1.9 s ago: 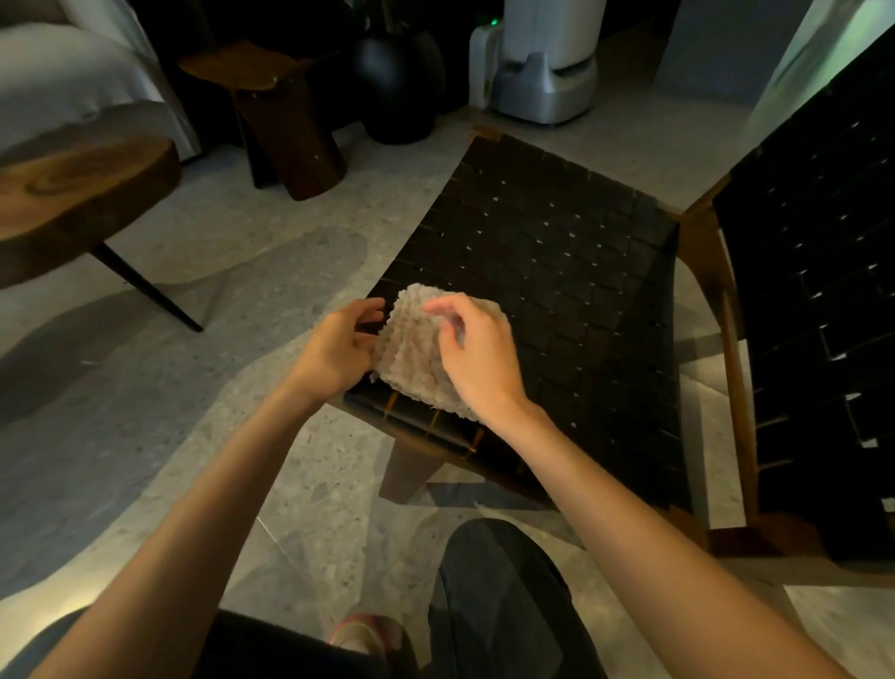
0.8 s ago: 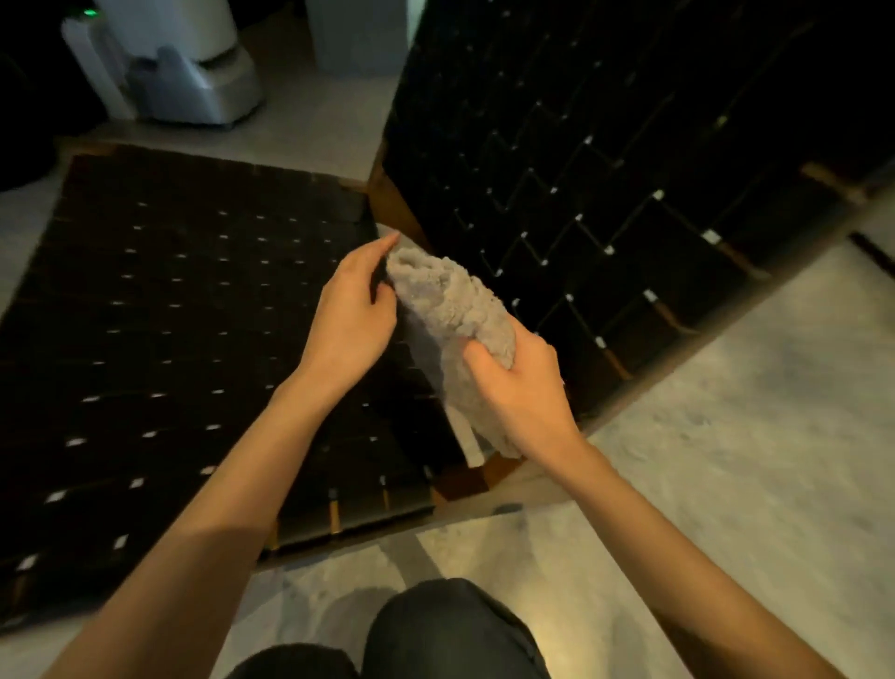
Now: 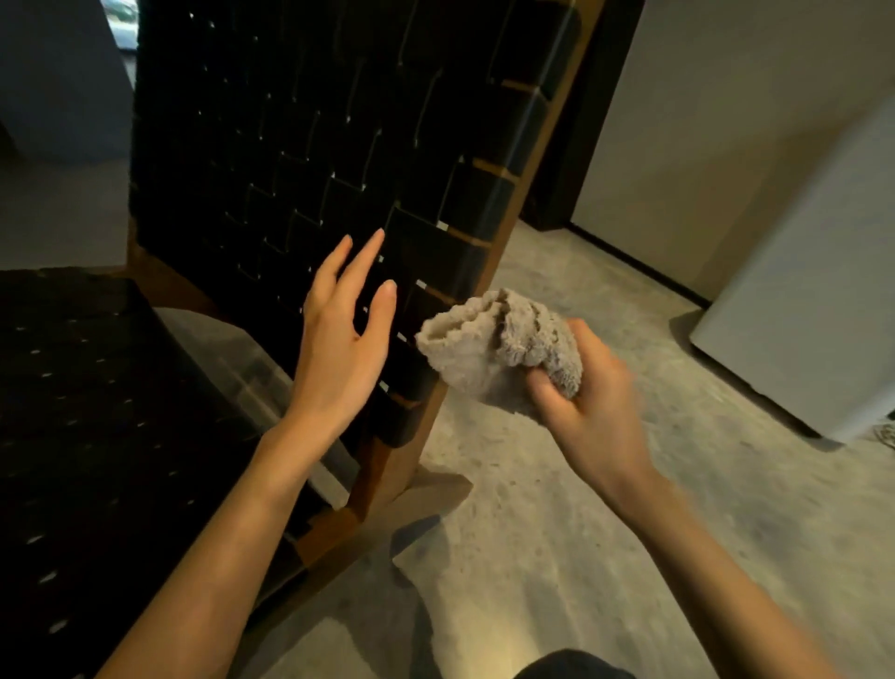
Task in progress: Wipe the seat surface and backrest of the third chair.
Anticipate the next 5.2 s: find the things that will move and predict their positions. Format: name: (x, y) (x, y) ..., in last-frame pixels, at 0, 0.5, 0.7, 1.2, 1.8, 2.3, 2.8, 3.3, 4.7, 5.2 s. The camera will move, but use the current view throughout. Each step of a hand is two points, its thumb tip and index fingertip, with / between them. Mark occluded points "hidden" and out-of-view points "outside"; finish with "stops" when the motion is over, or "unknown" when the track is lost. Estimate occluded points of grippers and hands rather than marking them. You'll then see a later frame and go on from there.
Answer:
gray textured cleaning cloth: (501, 350) (641, 42) outside (575, 18) (464, 331) (437, 432) (389, 449) (334, 568) (409, 507) (438, 481)
left hand: (391, 278)/(383, 224) (469, 165)/(468, 81) (473, 153)/(470, 75) (447, 193)/(453, 123) (390, 358)/(394, 297) (305, 447)/(321, 387) (270, 493)/(279, 440) (261, 499)/(266, 459) (347, 546)/(341, 491) (355, 541)/(341, 495)
right hand: (531, 366)/(525, 337) (611, 70)/(683, 24) outside (558, 17)/outside (435, 345)/(490, 291) (413, 462)/(425, 413) (368, 483)/(352, 452) (331, 577)/(304, 548) (394, 528)/(426, 466) (420, 518)/(439, 455)

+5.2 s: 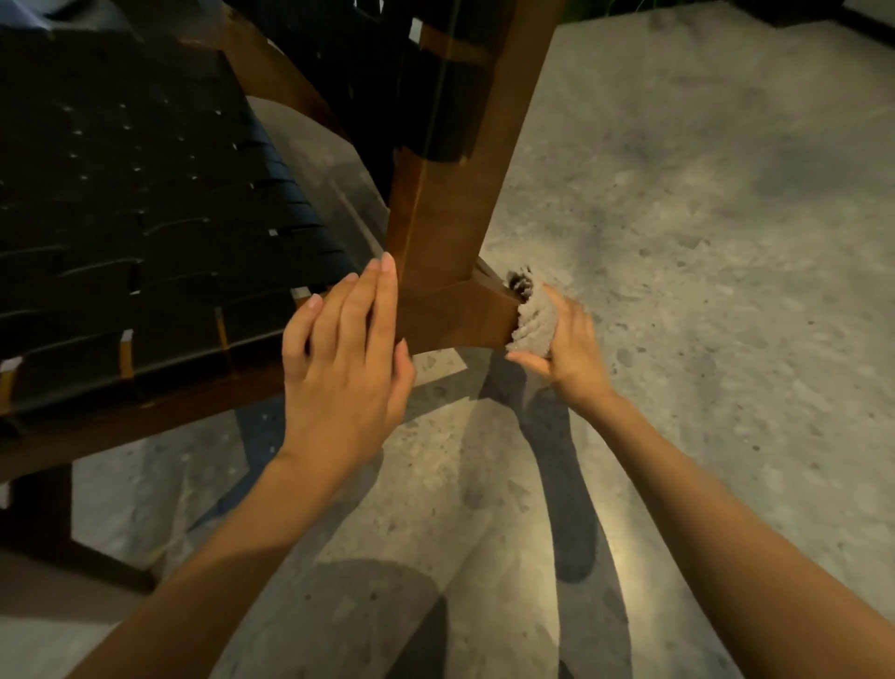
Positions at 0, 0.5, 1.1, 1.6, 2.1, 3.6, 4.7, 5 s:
gray textured cleaning cloth: (533, 314) (529, 318) (476, 307) (306, 280) (101, 357) (80, 387) outside outside
left hand: (393, 333)/(367, 257) (395, 331)/(367, 256) (374, 341)/(366, 262) (229, 360)/(226, 285) (62, 394)/(28, 373) (47, 419)/outside outside outside
right hand: (502, 352)/(540, 283) (493, 349)/(535, 281) (437, 352)/(501, 265) (337, 359)/(276, 271) (100, 419)/outside (119, 443)/(36, 344) outside outside

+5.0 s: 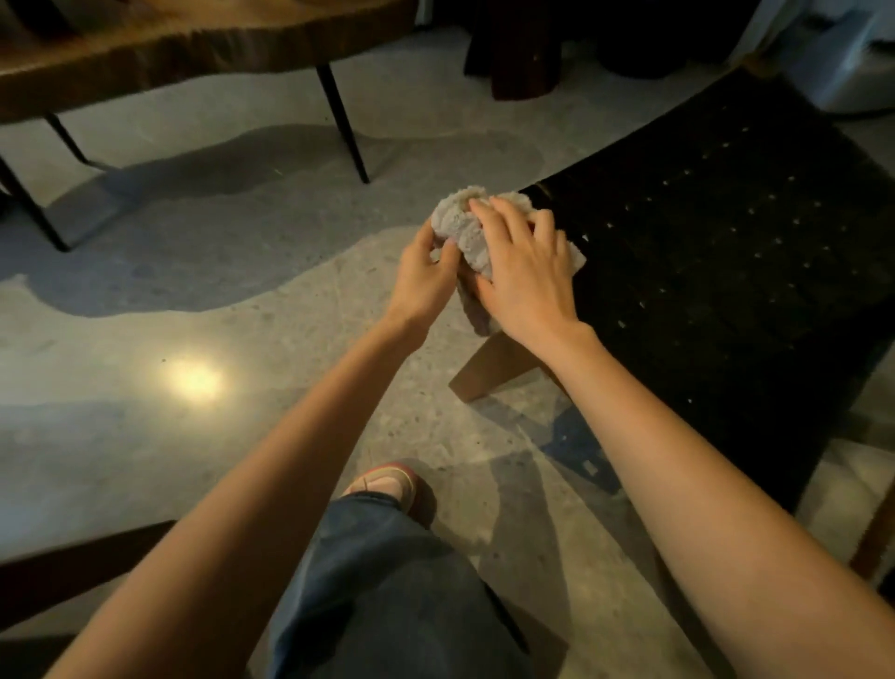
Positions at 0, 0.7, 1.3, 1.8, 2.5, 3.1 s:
gray textured cleaning cloth: (487, 245) (634, 419) (581, 396) (463, 243) (583, 357) (702, 534)
left hand: (458, 238)/(463, 219) (604, 425)/(602, 427) (518, 366)/(523, 369) (429, 231)/(437, 222) (560, 340)/(517, 307) (687, 510)/(635, 467)
right hand: (469, 264)/(479, 198) (623, 469)/(656, 393) (590, 418)/(594, 351) (461, 260)/(458, 203) (603, 405)/(602, 336) (707, 578)/(740, 522)

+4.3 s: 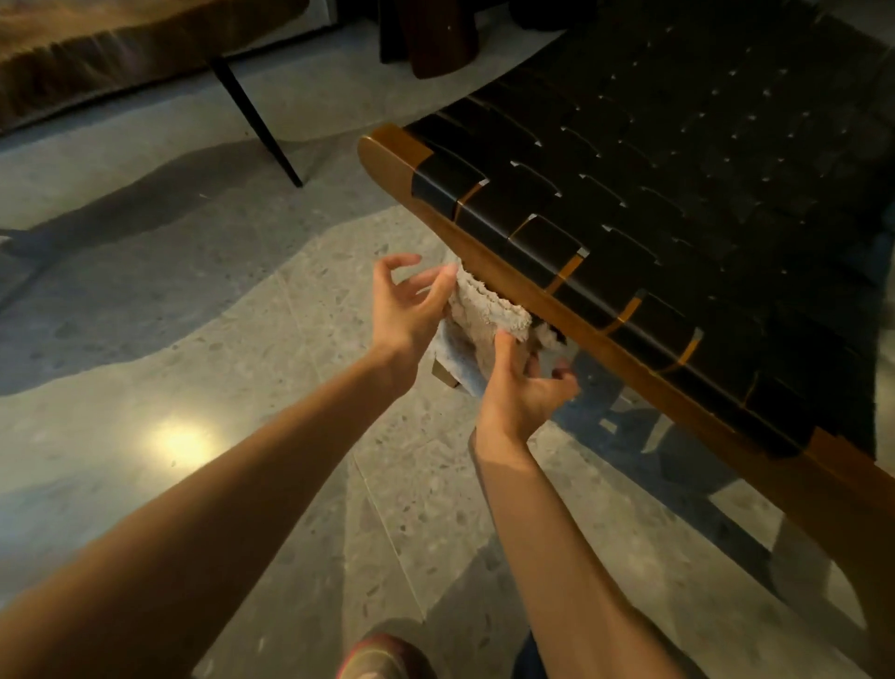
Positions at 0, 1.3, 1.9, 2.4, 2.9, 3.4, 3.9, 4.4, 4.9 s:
gray textured cleaning cloth: (484, 325) (447, 377) (461, 352) (487, 300) (460, 347) (446, 379) (459, 357) (478, 313) (390, 342)
left hand: (451, 265)/(428, 259) (435, 366)/(449, 349) (447, 345)/(459, 323) (468, 287)/(467, 257) (448, 338)/(458, 318) (436, 375)/(448, 351) (446, 351)/(455, 326) (459, 302)/(455, 266) (368, 315)/(366, 310)
right hand: (502, 332)/(546, 342) (450, 381)/(453, 376) (467, 356)/(477, 338) (500, 309)/(500, 299) (469, 347)/(477, 336) (448, 382)/(451, 378) (466, 359)/(472, 342) (491, 334)/(496, 311) (400, 333)/(415, 321)

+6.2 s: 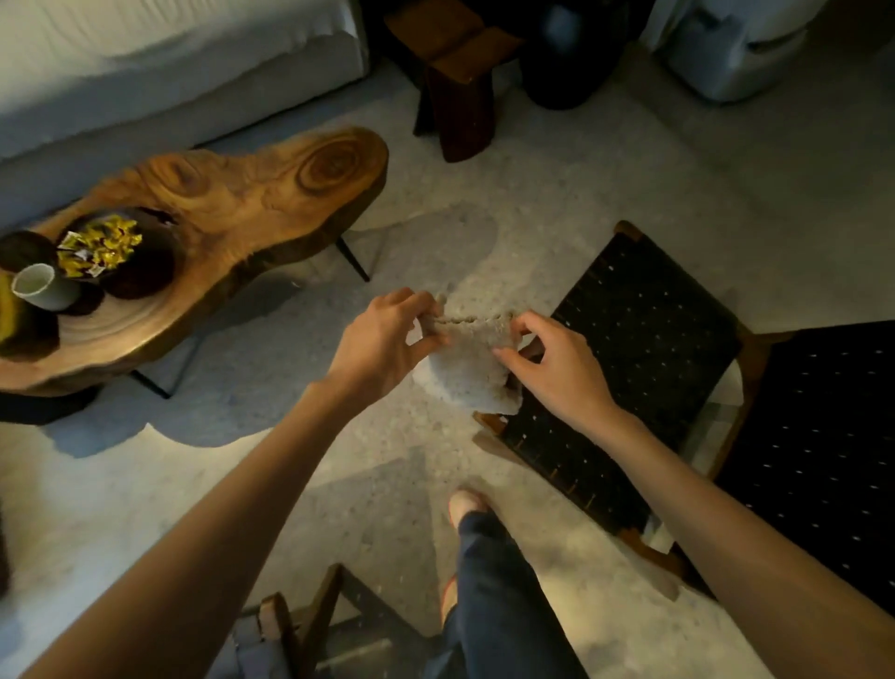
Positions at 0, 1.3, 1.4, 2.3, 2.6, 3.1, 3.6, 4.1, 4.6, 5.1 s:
gray textured cleaning cloth: (467, 361) (544, 158) (550, 168) (620, 166) (638, 182) (667, 205) (622, 244) (613, 271) (625, 276) (619, 282)
left hand: (447, 334)/(436, 316) (551, 142)/(557, 139) (565, 139)/(572, 135) (639, 145)/(641, 148) (669, 165)/(664, 163) (690, 190)/(684, 188) (648, 234)/(647, 234) (643, 259)/(646, 261) (634, 264)/(651, 261) (624, 278)/(627, 288)
right hand: (494, 348)/(505, 344) (538, 179)/(550, 176) (534, 197)/(544, 198) (622, 187)/(627, 190) (653, 188)/(655, 191) (691, 199)/(696, 200) (638, 243)/(644, 243) (607, 279)/(612, 283) (630, 280)/(635, 287) (612, 277)/(625, 285)

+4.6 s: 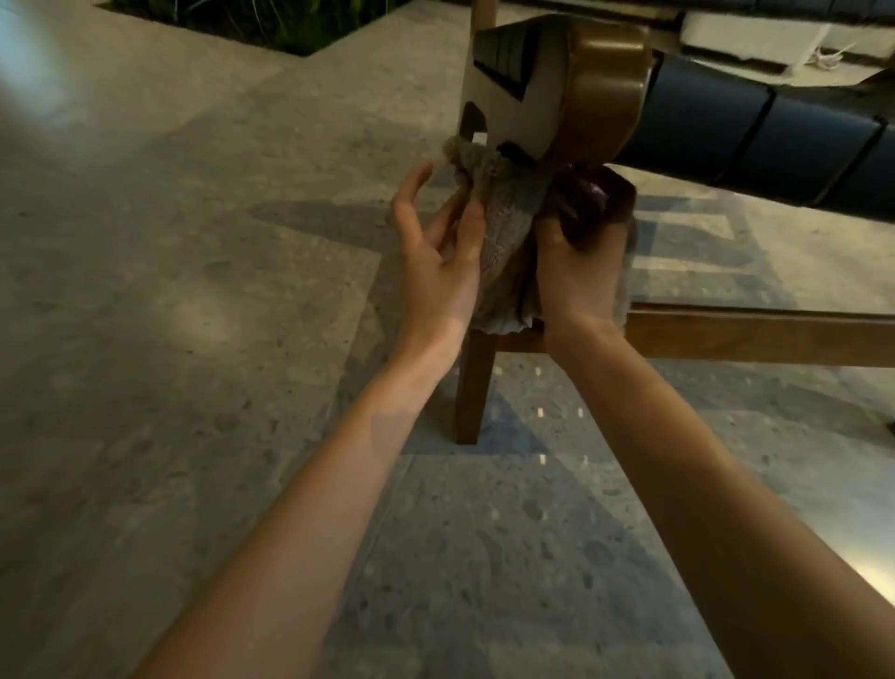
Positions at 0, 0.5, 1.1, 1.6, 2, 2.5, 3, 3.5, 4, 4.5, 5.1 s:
gray textured cleaning cloth: (506, 241) (490, 281) (502, 327) (529, 316) (611, 317) (632, 320) (869, 330) outside (683, 326) (672, 330) outside
left hand: (472, 210)/(435, 167) (459, 279)/(481, 265) (465, 359)/(462, 336) (514, 339)/(506, 293) (560, 354)/(556, 297) (591, 316)/(584, 314) (830, 350)/(822, 331) outside/(891, 309) (640, 372)/(630, 313) (624, 355)/(625, 325) outside
right hand: (541, 201)/(560, 183) (506, 292)/(523, 239) (517, 338)/(517, 293) (558, 308)/(558, 266) (613, 364)/(650, 293) (639, 357)/(641, 284) (859, 360)/(877, 299) outside (696, 351)/(708, 294) (692, 355)/(682, 302) outside

